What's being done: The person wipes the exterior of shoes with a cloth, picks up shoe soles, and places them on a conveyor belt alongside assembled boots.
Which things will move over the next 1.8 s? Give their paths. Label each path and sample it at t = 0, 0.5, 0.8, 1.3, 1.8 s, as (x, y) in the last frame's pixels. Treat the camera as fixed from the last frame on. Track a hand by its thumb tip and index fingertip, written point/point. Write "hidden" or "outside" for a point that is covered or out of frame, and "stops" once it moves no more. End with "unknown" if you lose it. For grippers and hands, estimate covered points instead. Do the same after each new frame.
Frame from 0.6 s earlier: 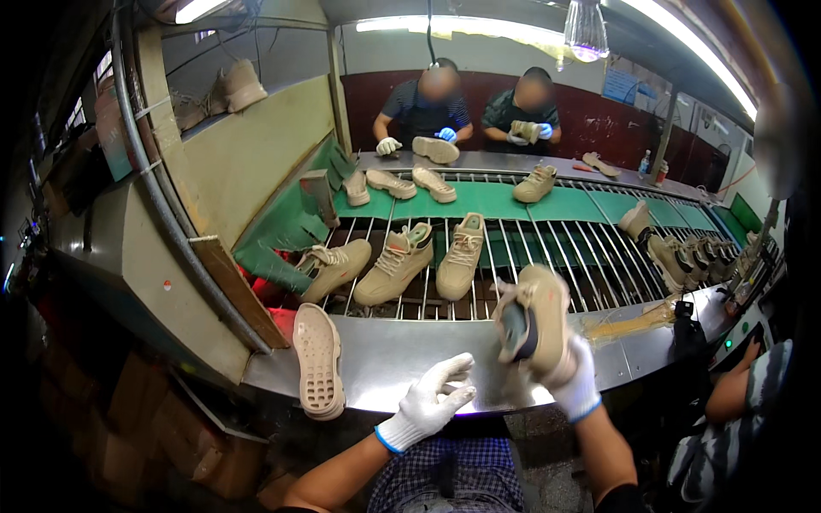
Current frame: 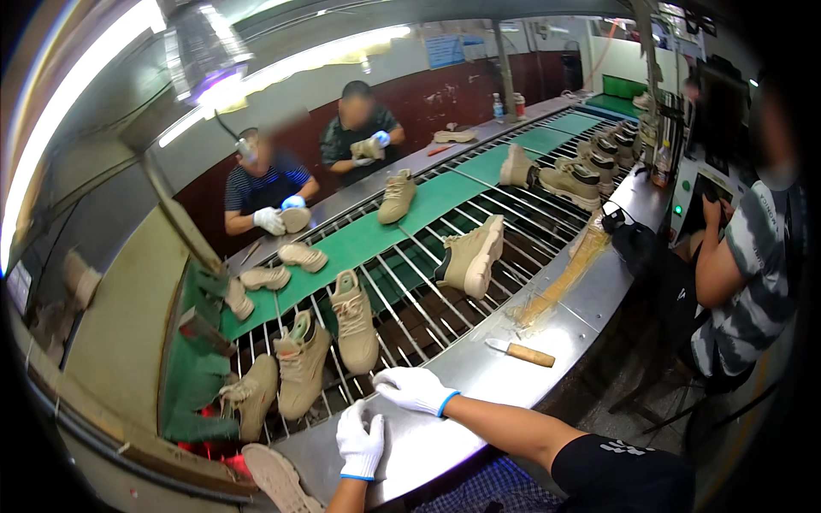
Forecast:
tan laced boot upper: (354, 323) (354, 323) (352, 325) (401, 457) (513, 447)
left hand: (379, 417)/(360, 402) (362, 340)/(346, 339) (346, 347)/(347, 345) (356, 505)/(333, 488) (284, 439)/(261, 427)
right hand: (381, 386)/(381, 379) (379, 367)/(376, 363) (392, 339)/(392, 330) (390, 419)/(383, 425) (499, 450)/(479, 466)

